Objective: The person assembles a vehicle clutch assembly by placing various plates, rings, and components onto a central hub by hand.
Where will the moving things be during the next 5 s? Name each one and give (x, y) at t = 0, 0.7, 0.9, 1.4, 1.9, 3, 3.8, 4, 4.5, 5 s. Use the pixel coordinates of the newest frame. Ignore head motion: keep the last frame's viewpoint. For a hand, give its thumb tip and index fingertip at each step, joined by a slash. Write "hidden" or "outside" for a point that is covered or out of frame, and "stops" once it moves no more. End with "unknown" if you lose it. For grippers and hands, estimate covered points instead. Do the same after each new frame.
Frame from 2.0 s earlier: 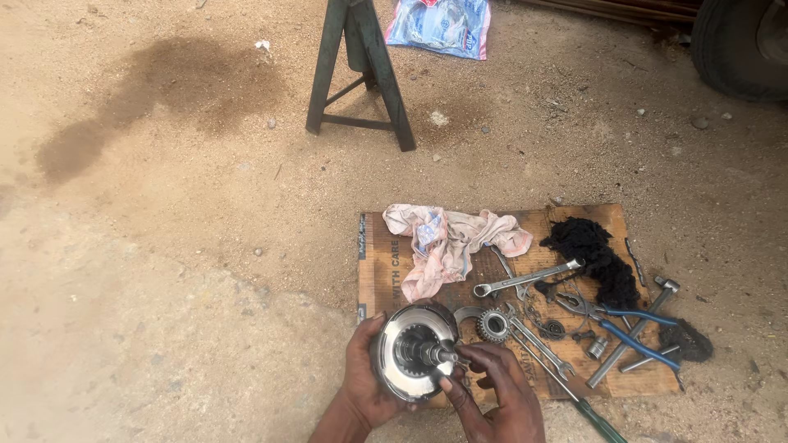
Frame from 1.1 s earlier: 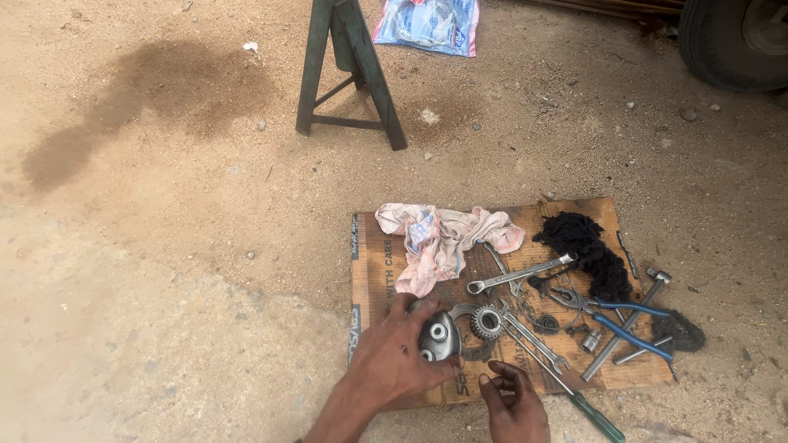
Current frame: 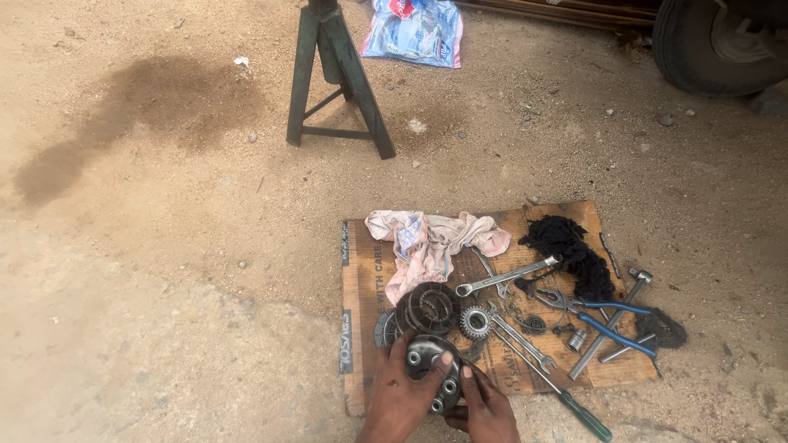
metal clutch hub with shaft: (432, 372) (394, 340) (372, 336) (376, 344) (396, 352) (432, 371) (451, 391) (455, 385) (464, 381) (465, 376)
dark toothed clutch ring: hidden (428, 363) (428, 363) (447, 365) (480, 363) hidden hidden hidden hidden hidden
left hand: (450, 357)/(407, 339) (395, 325)/(379, 307) (335, 313)/(385, 307) (332, 315)/(395, 313) (347, 312)/(422, 305) (382, 314)/(464, 315) (410, 335)/(476, 339) (421, 337)/(484, 331) (438, 356)/(486, 313) (451, 359)/(482, 310)
right hand: (467, 368)/(463, 367) (467, 381)/(471, 371) (452, 380)/(468, 366) (462, 366)/(472, 363) (496, 370)/(508, 363) (475, 412)/(472, 383) (456, 441)/(447, 360) (462, 437)/(470, 353) (474, 422)/(482, 369) (478, 416)/(501, 378)

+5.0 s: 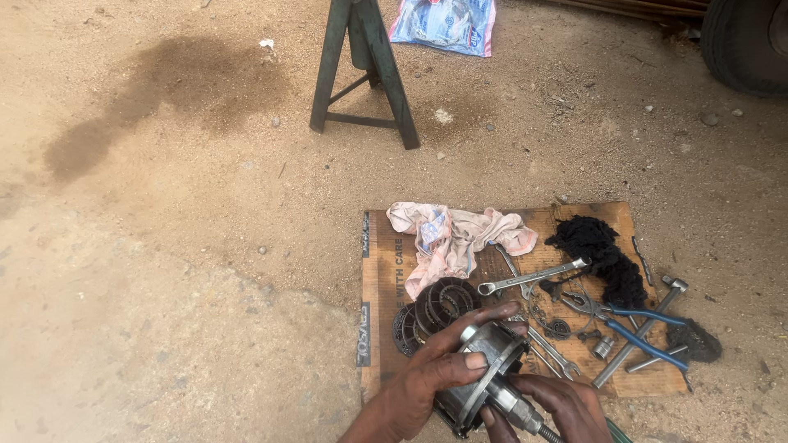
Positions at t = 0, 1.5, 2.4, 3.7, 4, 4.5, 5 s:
green metal jack stand: (363, 59) (363, 59) (363, 59) (363, 59) (363, 59) (356, 136) (247, 197)
left hand: (473, 363)/(506, 311) (437, 329)/(500, 326) (442, 323)/(479, 326) (351, 143)/(334, 116) (398, 94)/(371, 36) (382, 39)/(324, 11) (90, 80)/(50, 88)
right hand: (491, 417)/(518, 380) (436, 390)/(544, 301) (484, 345)/(489, 338) (516, 367)/(518, 347) (512, 367)/(512, 345) (513, 369)/(512, 347) (552, 349)/(557, 332)

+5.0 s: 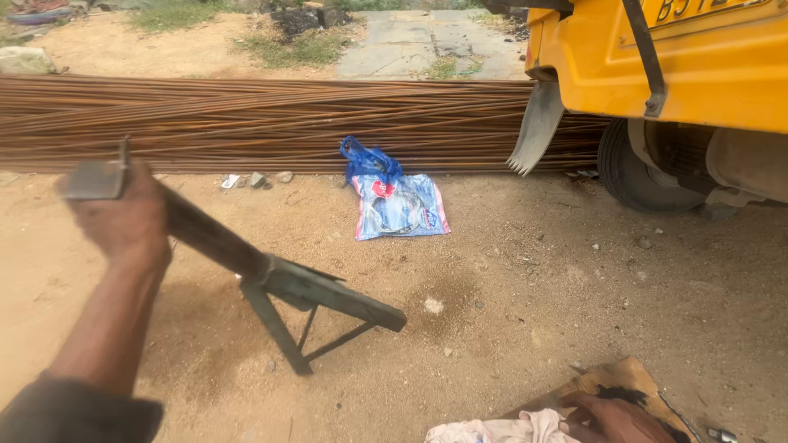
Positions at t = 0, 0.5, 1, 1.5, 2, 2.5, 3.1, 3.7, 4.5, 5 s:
green metal jack stand: (271, 273) (225, 422) hidden hidden hidden (276, 436) (180, 163) (229, 111) stops
blue plastic carrier bag: (369, 162) (369, 162) (369, 162) (369, 162) (557, 292) (518, 333) (380, 231) (406, 301) (427, 314) (407, 317)
light blue Ape parts packet: (400, 206) (400, 206) (400, 206) (400, 206) (608, 397) (539, 415) (419, 342) (339, 394) (333, 370) (267, 387)
clear bag of dark parts: hidden hidden hidden hidden hidden (544, 334) (346, 230) (375, 335) (415, 357) (447, 305)
left hand: (139, 168)/(100, 175) (154, 318)/(22, 274) (204, 399)/(140, 346) (229, 426)/(177, 385) (242, 400)/(198, 378) (250, 358)/(204, 360) (151, 17)/(111, 18) (394, 364)/(388, 320) (414, 420)/(383, 351) (278, 395)/(260, 371)
right hand: (563, 423)/(565, 404) outside/(540, 430) (491, 408)/(487, 363) (549, 368)/(544, 284) (565, 351)/(572, 320) (547, 397)/(549, 356) (437, 313)/(431, 282) (401, 412)/(407, 389) (459, 374)/(464, 334) (501, 292)/(504, 287)

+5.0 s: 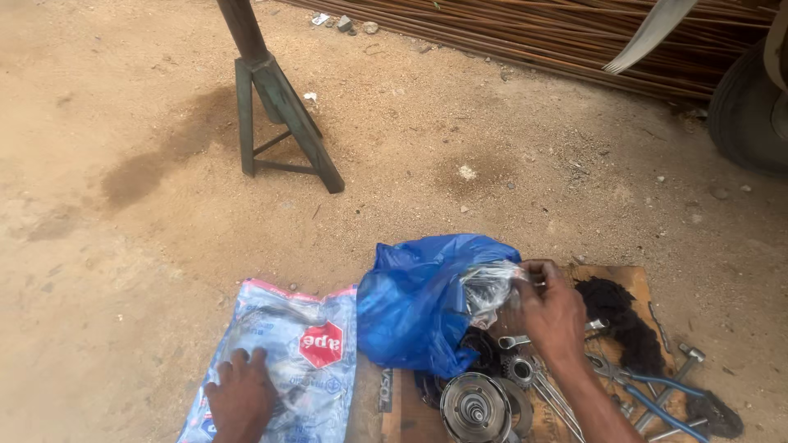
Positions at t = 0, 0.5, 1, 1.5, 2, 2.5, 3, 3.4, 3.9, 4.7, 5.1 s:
blue plastic carrier bag: (425, 302) (422, 305) (400, 310) (399, 338) (364, 346) (381, 372) (253, 329) (245, 333) stops
light blue Ape parts packet: (281, 367) (288, 387) stops
clear bag of dark parts: (491, 290) (606, 420) outside stops
Bosch clutch plate box: hidden hidden hidden (385, 333) (463, 392) (449, 390) (480, 401) (453, 394) (444, 408) (453, 409) (425, 407)
left hand: (286, 375)/(268, 350) (441, 344)/(428, 294) (389, 382)/(379, 351) (334, 303)/(338, 306) (252, 290)/(267, 300) (379, 380)/(367, 357) (259, 353)/(241, 295) (426, 334)/(438, 343) (398, 344)/(432, 371) (425, 353)/(429, 348) (410, 372)/(397, 346)
right hand: (518, 280)/(520, 275) (607, 422)/(616, 389) (400, 320)/(405, 309) (423, 351)/(427, 334) (488, 372)/(496, 370) (489, 387)/(480, 380) (511, 378)/(513, 393) (489, 372)/(485, 358) outside/(462, 399) (438, 432)/(455, 396) (438, 442)/(449, 373)

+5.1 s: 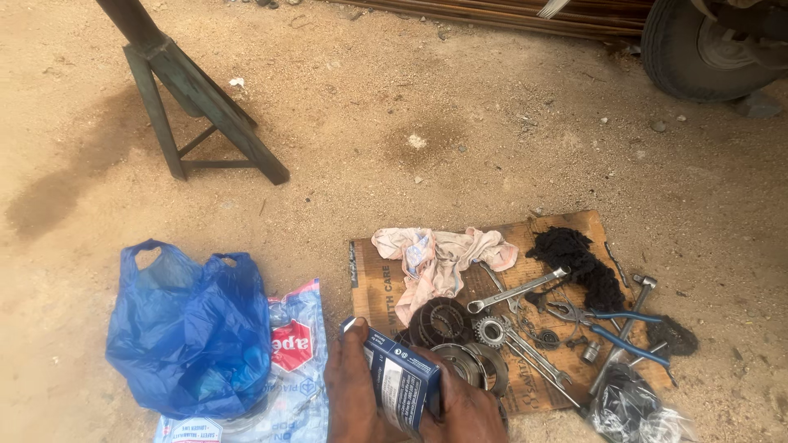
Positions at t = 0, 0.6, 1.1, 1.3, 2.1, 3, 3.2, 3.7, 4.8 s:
Bosch clutch plate box: (396, 375) (395, 373) (398, 372) (397, 374) (381, 367) (285, 378) (264, 383) (264, 395) (264, 395)
plastic-wrapped clutch plates: hidden hidden hidden hidden hidden (448, 404) (461, 400) (424, 362) (416, 343)
left hand: (378, 344)/(365, 320) (350, 321)/(361, 329) (351, 316)/(366, 325) (349, 318)/(365, 319) (329, 309)/(352, 314) (272, 318)/(249, 341) (308, 347)/(257, 324) (404, 347)/(404, 332) (373, 321)/(394, 326)
right hand: (415, 407)/(421, 340) (421, 393)/(442, 345) (429, 389)/(436, 369) (432, 388)/(438, 350) (437, 381)/(427, 374) (490, 392)/(485, 385) (519, 377)/(504, 371) (447, 377)/(463, 346) (452, 387)/(483, 362)

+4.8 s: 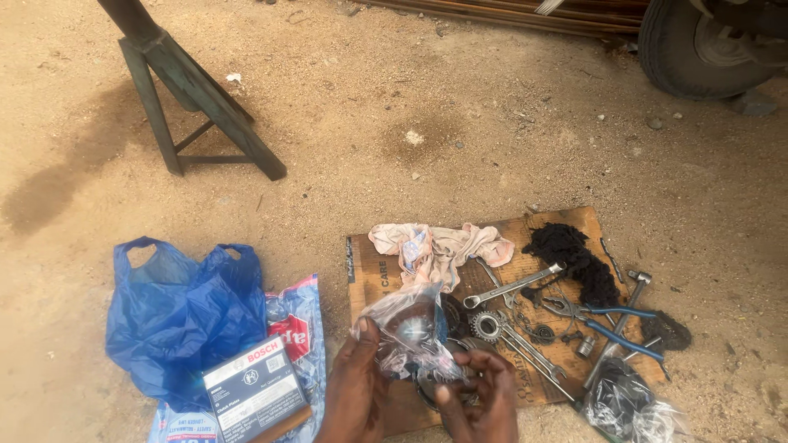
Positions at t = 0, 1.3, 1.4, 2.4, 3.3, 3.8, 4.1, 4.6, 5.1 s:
plastic-wrapped clutch plates: (409, 337) (421, 366) (413, 369) (417, 353) (432, 360) (427, 342) (416, 343) (429, 334) (420, 335)
green-handled screwdriver: (575, 401) (575, 401) (575, 401) (536, 390) (581, 409) (556, 348) (587, 377) (585, 396) (585, 396)
left hand: (365, 315)/(387, 321) (387, 331)/(413, 333) (379, 328)/(400, 324) (388, 321)/(393, 325) (422, 348)/(419, 326) (426, 345)/(421, 327) (390, 315)/(404, 319) (411, 326)/(414, 325) (408, 307)/(403, 316)
right hand: (444, 381)/(475, 356) (432, 382)/(439, 353) (438, 381)/(435, 374) (522, 369)/(521, 360) (467, 366)/(473, 351) (469, 325)/(469, 325) (506, 337)/(505, 339) (436, 374)/(435, 341) (417, 380)/(419, 369)

